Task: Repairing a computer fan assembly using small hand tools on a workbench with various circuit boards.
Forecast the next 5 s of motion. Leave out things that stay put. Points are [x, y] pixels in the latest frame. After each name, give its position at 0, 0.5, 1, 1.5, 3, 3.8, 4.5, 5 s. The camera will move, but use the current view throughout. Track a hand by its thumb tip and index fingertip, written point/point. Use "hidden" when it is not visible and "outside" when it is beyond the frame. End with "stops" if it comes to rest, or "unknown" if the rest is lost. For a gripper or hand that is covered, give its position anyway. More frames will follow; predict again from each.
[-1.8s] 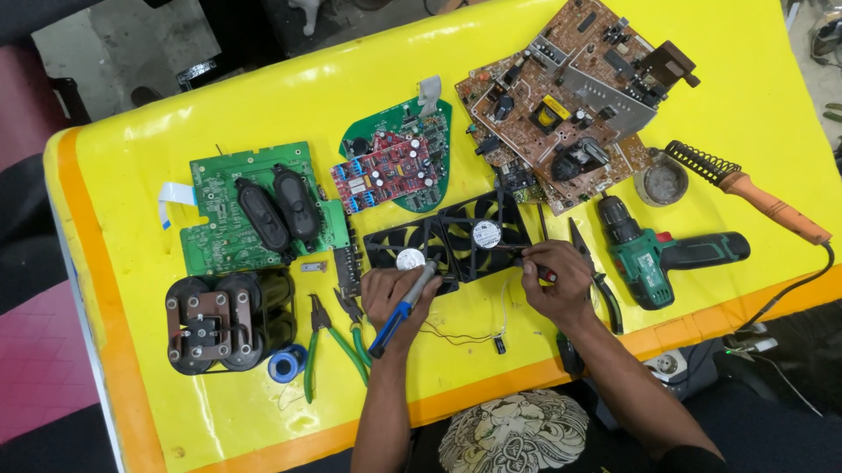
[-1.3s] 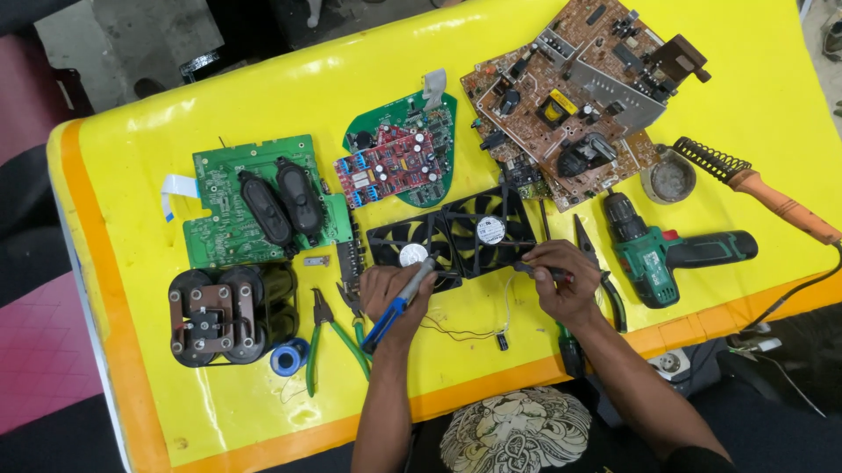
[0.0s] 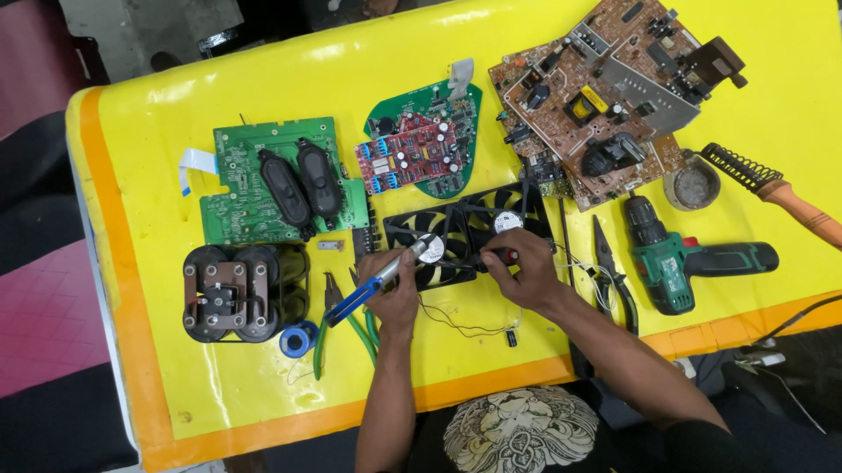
blue and silver desoldering pump: [375, 284] [415, 296] [417, 293] [418, 293] [415, 289] [413, 294] stops
small dark brush with red tip: [495, 258] [554, 249] [568, 234] [572, 237] [554, 216] [555, 218] [535, 214] [547, 218]
left hand: [407, 250]/[407, 252] [455, 263]/[442, 258] [457, 265]/[441, 257] [455, 262]/[439, 251] [450, 259]/[438, 248] [447, 261]/[432, 250] stops
right hand: [483, 251]/[482, 251] [556, 243]/[545, 240] [569, 229]/[560, 231] [572, 232]/[566, 232] [545, 210]/[544, 206] [547, 210]/[545, 207] [529, 207]/[532, 205] [540, 214]/[540, 208]

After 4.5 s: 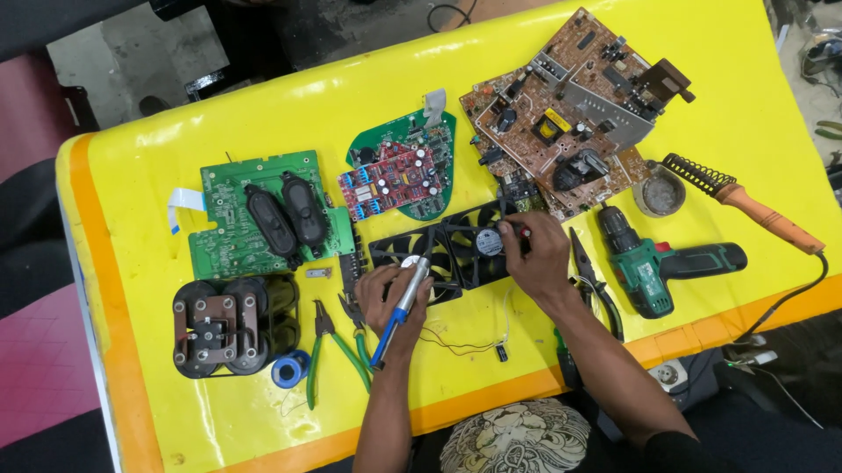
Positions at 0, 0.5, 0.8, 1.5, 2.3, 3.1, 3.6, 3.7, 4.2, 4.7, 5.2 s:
blue and silver desoldering pump: [399, 313] [396, 313] [402, 310] [405, 313] [401, 314] [403, 313] [401, 316] [398, 317] [373, 331] [363, 324] [354, 322]
small dark brush with red tip: [510, 227] [522, 231] [516, 239] [552, 239] [547, 240] [551, 249] [554, 252] [559, 253] [478, 257] [458, 263] [447, 250]
left hand: [430, 278]/[415, 269] [426, 278]/[412, 270] [436, 278]/[422, 271] [441, 282]/[424, 275] [435, 281]/[418, 274] [436, 279]/[419, 271] [434, 279]/[419, 272] [431, 279]/[416, 272] [394, 286]/[391, 289] [383, 278]/[384, 284] [373, 278]/[376, 285]
right hand: [504, 222]/[506, 219] [515, 227]/[515, 222] [513, 236]/[509, 229] [553, 235]/[546, 231] [542, 238]/[542, 235] [548, 240]/[544, 245] [552, 241]/[545, 249] [564, 244]/[552, 248] [468, 259]/[466, 250] [448, 267]/[448, 255] [435, 251]/[433, 240]

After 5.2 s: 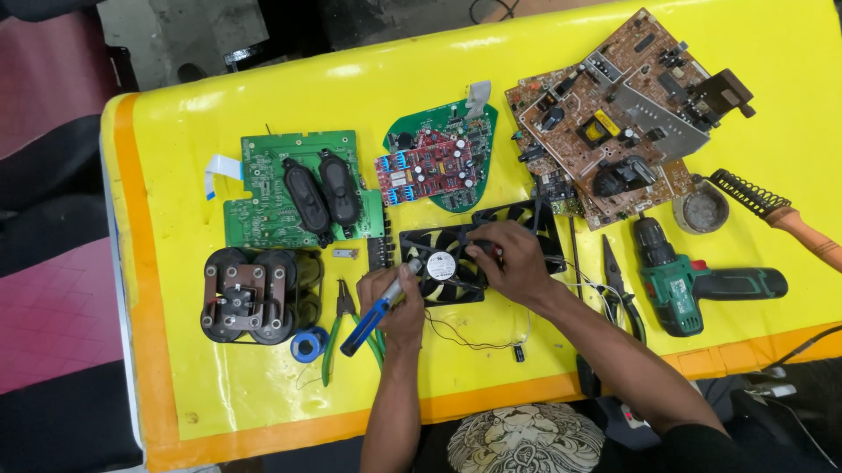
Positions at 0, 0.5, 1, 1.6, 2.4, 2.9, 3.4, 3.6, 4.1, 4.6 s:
blue and silver desoldering pump: [380, 307] [374, 303] [374, 293] [379, 297] [410, 312] [424, 312] [426, 310] [429, 306] stops
small dark brush with red tip: [480, 246] [480, 247] [496, 293] [478, 301] [541, 275] [529, 273] [536, 273] [530, 263] [555, 275] [589, 265]
left hand: [403, 266]/[405, 273] [400, 262]/[404, 274] [402, 257]/[406, 269] [406, 259]/[410, 269] [445, 280]/[434, 273] [466, 285]/[447, 271] [472, 282]/[451, 269] stops
right hand: [468, 245]/[468, 234] [469, 247]/[467, 234] [494, 301]/[481, 284] [480, 302]/[458, 296] [536, 274]/[531, 261] [521, 272]/[517, 268] [524, 269]/[520, 267] [520, 260]/[517, 253] [544, 270]/[536, 264] [584, 258]/[575, 257]

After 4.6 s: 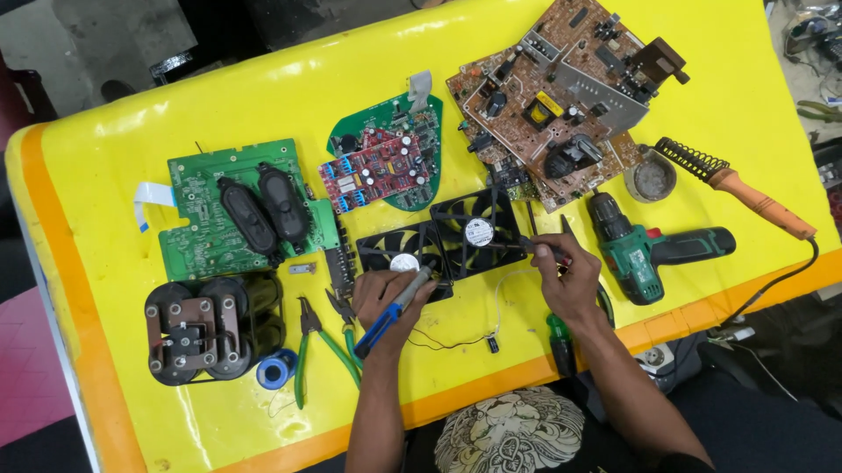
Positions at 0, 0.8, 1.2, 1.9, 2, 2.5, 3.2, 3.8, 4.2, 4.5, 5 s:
blue and silver desoldering pump: [393, 311] [390, 316] [389, 314] [380, 324] [374, 324] [358, 325] [353, 317] [357, 316] [370, 325] [395, 312] [399, 312]
small dark brush with red tip: [546, 250] [560, 244] [552, 246] [550, 252] [522, 259] [475, 260] [460, 251] [465, 273] [496, 249] [541, 254] [523, 264]
left hand: [436, 279]/[416, 273] [431, 279]/[412, 273] [429, 278]/[410, 273] [414, 281]/[398, 277] [403, 276]/[394, 277] [377, 276]/[379, 285] [379, 271]/[383, 276] [385, 271]/[385, 277] [396, 278]/[391, 282] [431, 272]/[415, 275] [432, 275]/[417, 273]
right hand: [540, 243]/[532, 243] [563, 237]/[546, 234] [556, 240]/[541, 239] [553, 245]/[536, 246] [519, 254]/[506, 253] [468, 257]/[460, 257] [450, 253]/[446, 246] [455, 271]/[450, 265] [490, 252]/[483, 245] [537, 241]/[528, 249] [520, 256]/[508, 258]

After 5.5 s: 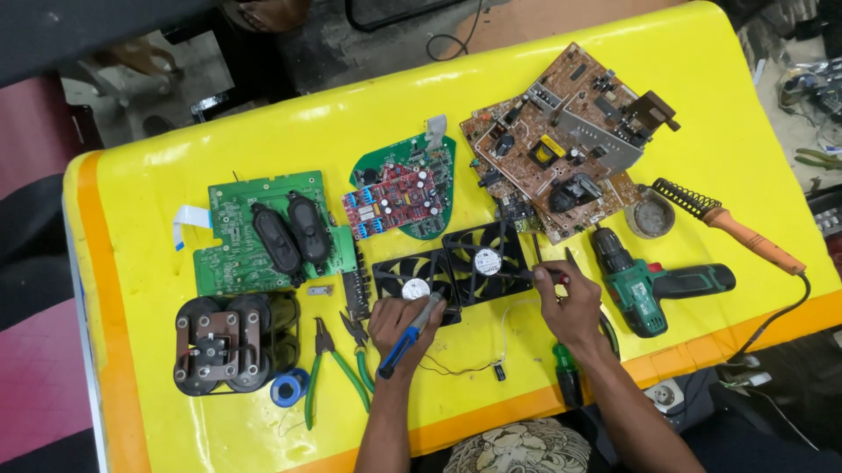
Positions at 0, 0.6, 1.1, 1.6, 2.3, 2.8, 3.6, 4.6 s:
small dark brush with red tip: [545, 276] [545, 275] [555, 280] [551, 271] [546, 282] [486, 276] [488, 269] [554, 262]
right hand: [540, 268]/[536, 272] [539, 268]/[533, 269] [555, 270]/[542, 276] [547, 266]/[540, 266] [545, 275]/[534, 278] [476, 276]/[475, 268] [477, 270]/[481, 266] [550, 252]/[546, 259]

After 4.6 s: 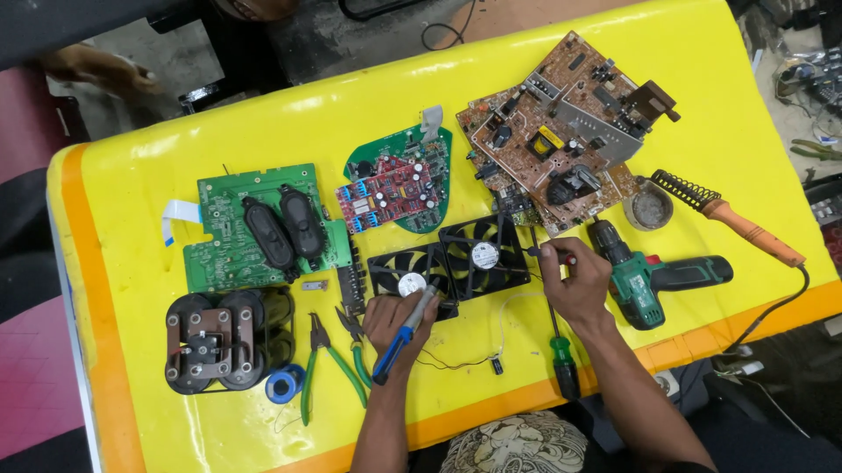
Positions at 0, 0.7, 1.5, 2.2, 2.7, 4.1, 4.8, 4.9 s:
blue and silver desoldering pump: [404, 332] [404, 338] [402, 342] [403, 332] [405, 330] [368, 339] stops
small dark brush with red tip: [551, 255] [559, 265] [557, 264] [479, 258] [478, 257] [481, 283] [460, 281] [466, 281]
left hand: [437, 295]/[424, 294] [436, 298]/[424, 296] [433, 299]/[421, 296] [436, 295]/[422, 296] [439, 294]/[423, 296] [393, 294]/[393, 297] stops
right hand: [547, 244]/[543, 251] [560, 252]/[552, 261] [556, 252]/[548, 262] [467, 259]/[471, 254] [470, 257]/[472, 253] [471, 279]/[467, 284] [446, 280]/[448, 272] [452, 280]/[453, 272]

